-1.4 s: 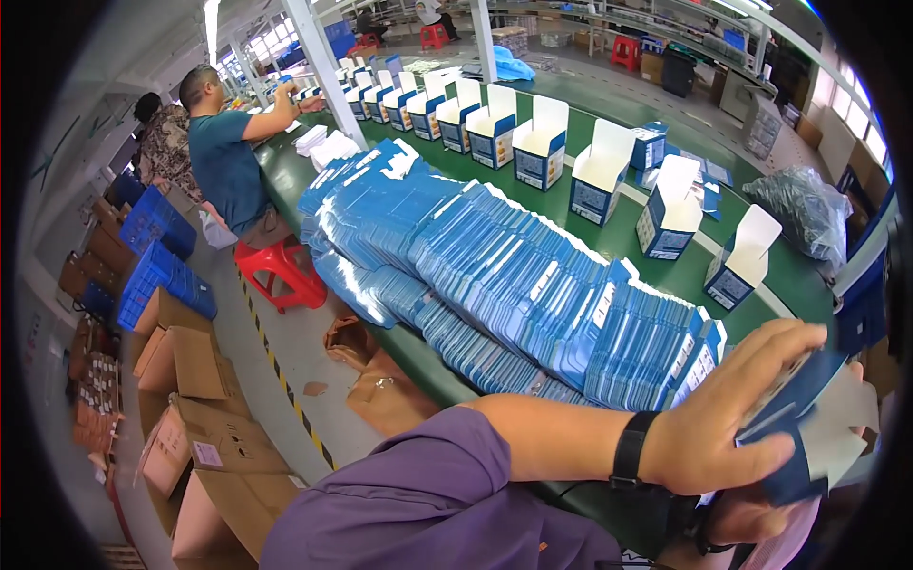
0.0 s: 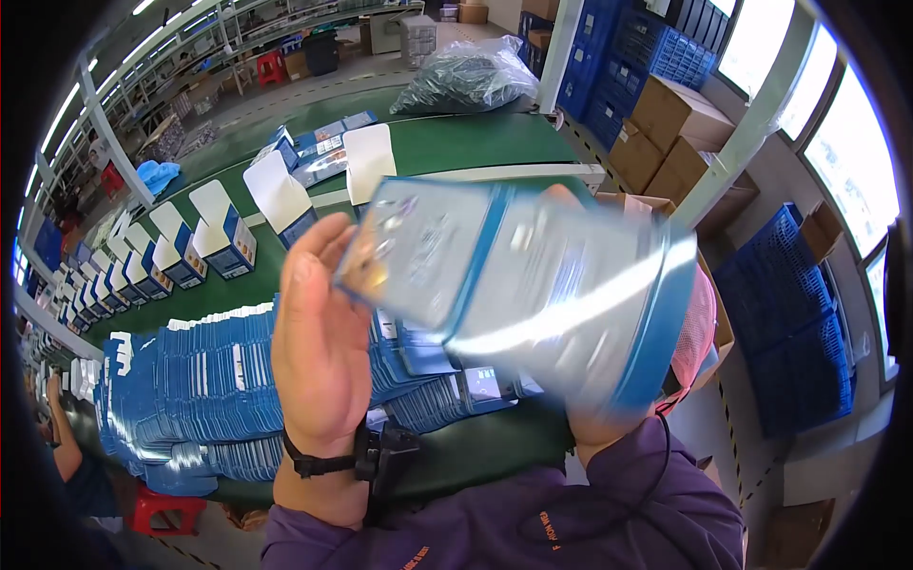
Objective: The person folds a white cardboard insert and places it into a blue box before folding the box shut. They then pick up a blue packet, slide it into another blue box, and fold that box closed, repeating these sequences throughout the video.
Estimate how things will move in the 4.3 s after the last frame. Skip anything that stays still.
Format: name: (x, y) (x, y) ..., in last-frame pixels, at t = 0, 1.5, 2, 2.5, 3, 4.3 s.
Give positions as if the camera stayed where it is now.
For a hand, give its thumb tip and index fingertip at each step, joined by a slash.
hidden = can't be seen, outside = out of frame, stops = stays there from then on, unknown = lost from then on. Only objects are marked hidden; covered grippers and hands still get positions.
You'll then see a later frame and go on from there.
blue cardboard box: (492, 285) (406, 190) stops
blue cardboard box: hidden (522, 314) (541, 310) (493, 276) (497, 286) (458, 281)
left hand: (300, 272)/(320, 217) (374, 322)/(342, 236) (479, 378)/(451, 259) (559, 347)/(398, 212) (485, 316)/(436, 198) (441, 306)/(386, 216)
right hand: (513, 255)/(484, 224) (515, 268)/(526, 251) (574, 218)/(581, 184) (531, 350)/(529, 313) (576, 371)/(634, 279) (496, 292)/(519, 173)

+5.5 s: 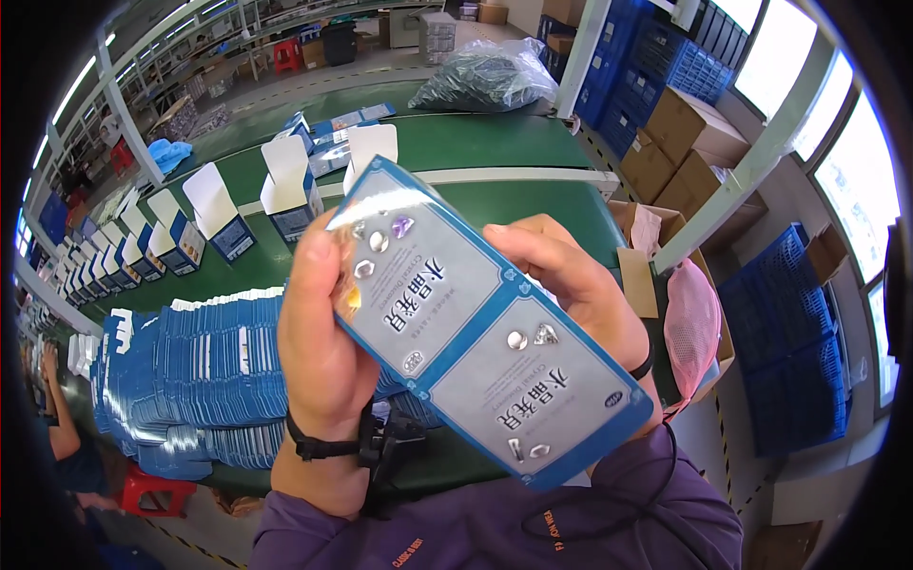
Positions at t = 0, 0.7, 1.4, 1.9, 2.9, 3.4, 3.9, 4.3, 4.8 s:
blue cardboard box: (456, 306) (383, 174) stops
blue cardboard box: hidden (541, 322) (549, 330) (567, 289) (520, 325) (451, 343) (510, 289) (507, 144) (462, 169)
blue cardboard box: hidden hidden hidden hidden hidden hidden hidden (597, 309) (577, 314)
left hand: (324, 250)/(355, 198) (266, 273)/(255, 184) (478, 318)/(475, 248) (526, 357)/(508, 266) (564, 342)/(510, 213) (511, 317)/(525, 285) (468, 280)/(436, 194) (343, 256)/(325, 177) (362, 265)/(339, 174)
right hand: (525, 297)/(499, 211) (537, 245)/(553, 235) (552, 266)/(556, 260) (597, 230)/(611, 207) (616, 293)/(617, 190) (599, 318)/(589, 288) (606, 250)/(604, 172) (520, 163)/(528, 167) (563, 284)/(573, 268)

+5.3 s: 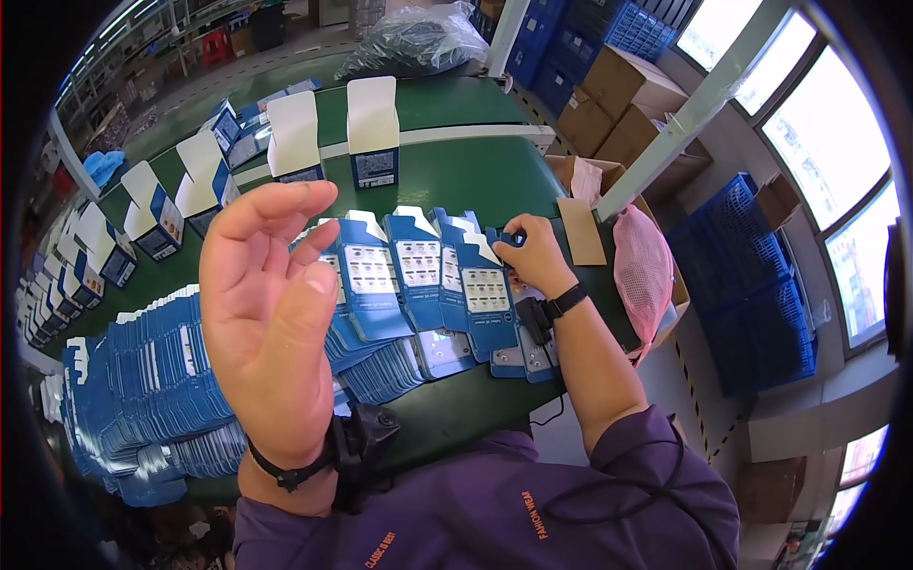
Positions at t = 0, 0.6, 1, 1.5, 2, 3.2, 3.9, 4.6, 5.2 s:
blue cardboard box: (499, 296) hidden (99, 420) (168, 401) (442, 173) (391, 128) stops
blue cardboard box: hidden hidden hidden hidden hidden (512, 277) (526, 203) (483, 235) (413, 269)
left hand: (321, 272)/(286, 179) (466, 300)/(390, 161) (429, 318)/(339, 166) (409, 294)/(390, 204) (452, 300)/(411, 165) (344, 252)/(298, 155) (510, 298)/(428, 143) (471, 276)/(468, 210) (300, 216)/(299, 155)
right hand: (500, 243)/(512, 231) (523, 288)/(632, 139) (524, 248)/(506, 125) (535, 249)/(494, 162) (508, 208)/(467, 110) (529, 223)/(547, 220) (577, 208)/(588, 104) (564, 253)/(531, 220) (509, 239)/(477, 148)

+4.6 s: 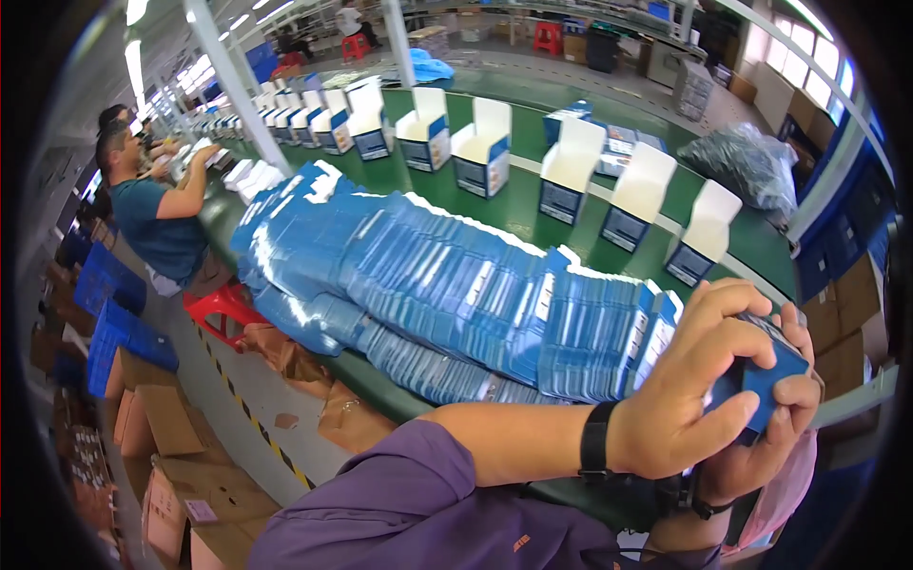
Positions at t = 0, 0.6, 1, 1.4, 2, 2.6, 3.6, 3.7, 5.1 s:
blue cardboard box: (756, 373) (685, 363) (724, 356) (701, 376) (670, 217) stops
blue cardboard box: hidden hidden hidden hidden (746, 366) (748, 366) (729, 352) (726, 351) (722, 245)
left hand: (739, 395)/(772, 357) (708, 292)/(678, 226) (724, 410)/(761, 279) (654, 255)/(678, 248) (672, 271)/(660, 189) (700, 394)/(729, 306) (722, 355)/(725, 277) (717, 351)/(723, 279) (699, 279)/(686, 213)
right hand: (788, 415)/(784, 383) (748, 383)/(774, 309) (749, 385)/(787, 294) (763, 346)/(766, 300) (708, 299)/(716, 303) (766, 328)/(782, 312) (747, 368)/(786, 305) (747, 371)/(784, 310) (739, 277)/(739, 289)

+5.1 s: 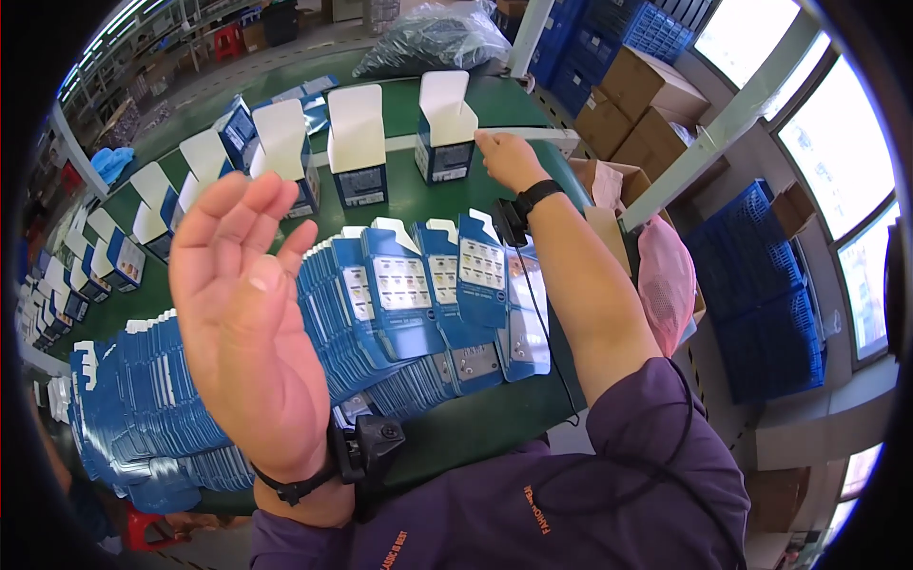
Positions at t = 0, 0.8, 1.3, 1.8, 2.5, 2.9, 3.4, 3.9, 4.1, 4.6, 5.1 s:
blue cardboard box: (496, 281) (525, 228) (466, 327) (437, 337) (563, 165) (485, 130) (458, 119) stops
blue cardboard box: hidden hidden hidden hidden (547, 272) (547, 272) (527, 269) outside hidden hidden (568, 243)
left hand: (244, 264)/(233, 177) (533, 331)/(468, 192) (517, 368)/(415, 184) (477, 285)/(503, 261) (366, 224)/(364, 173) (371, 237)/(323, 154) (542, 295)/(499, 195) (567, 295)/(500, 185) (583, 302)/(513, 155) (511, 305)/(444, 173) (507, 276)/(506, 204)
right hand: (477, 148)/(488, 158) (616, 312)/(660, 164) (614, 231)/(552, 146) (551, 274)/(555, 274) (557, 168)/(539, 146) (500, 141)/(512, 145) (535, 211)/(542, 191) (651, 255)/(700, 140) (681, 220)/(638, 129) (632, 225)/(603, 137) (548, 247)/(556, 198)

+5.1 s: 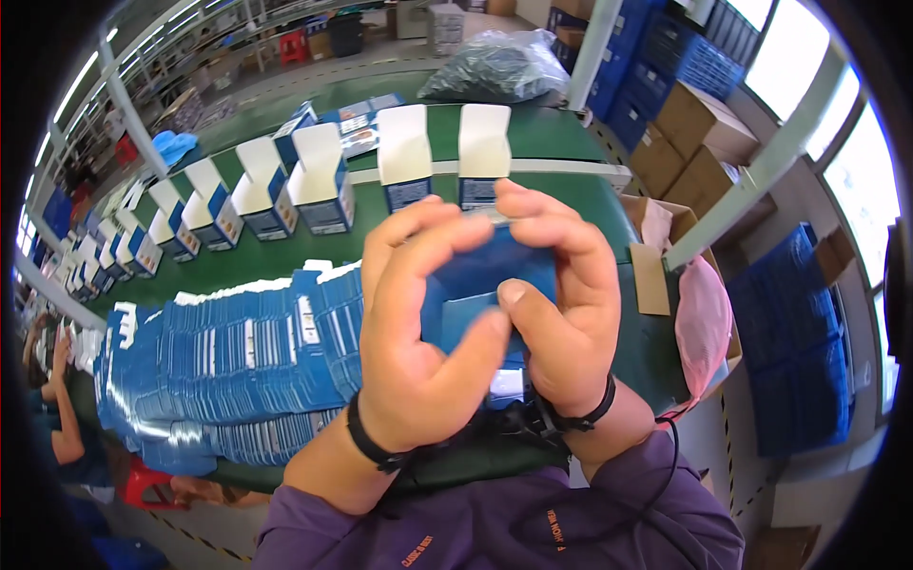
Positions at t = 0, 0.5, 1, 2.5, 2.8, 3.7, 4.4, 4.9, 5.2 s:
blue cardboard box: (485, 285) (569, 216) (528, 162) (488, 162) stops
blue cardboard box: hidden (540, 324) (540, 324) (540, 303) (499, 305) (571, 169) (548, 158) stops
blue cardboard box: hidden hidden hidden hidden hidden (569, 306) (547, 316) (578, 246) (515, 274)
left hand: (480, 306)/(472, 241) (376, 230)/(419, 200) (395, 260)/(378, 191) (513, 354)/(455, 222) (454, 313)/(432, 230) (407, 242)/(409, 194) (479, 261)/(439, 184) (595, 345)/(552, 223) (569, 328)/(504, 198)
right hand: (522, 283)/(526, 237) (578, 214)/(562, 182) (547, 180)/(558, 186) (614, 292)/(587, 186) (542, 289)/(533, 216) (601, 186)/(592, 172) (552, 270)/(567, 255) (659, 310)/(723, 206) (661, 313)/(645, 198)

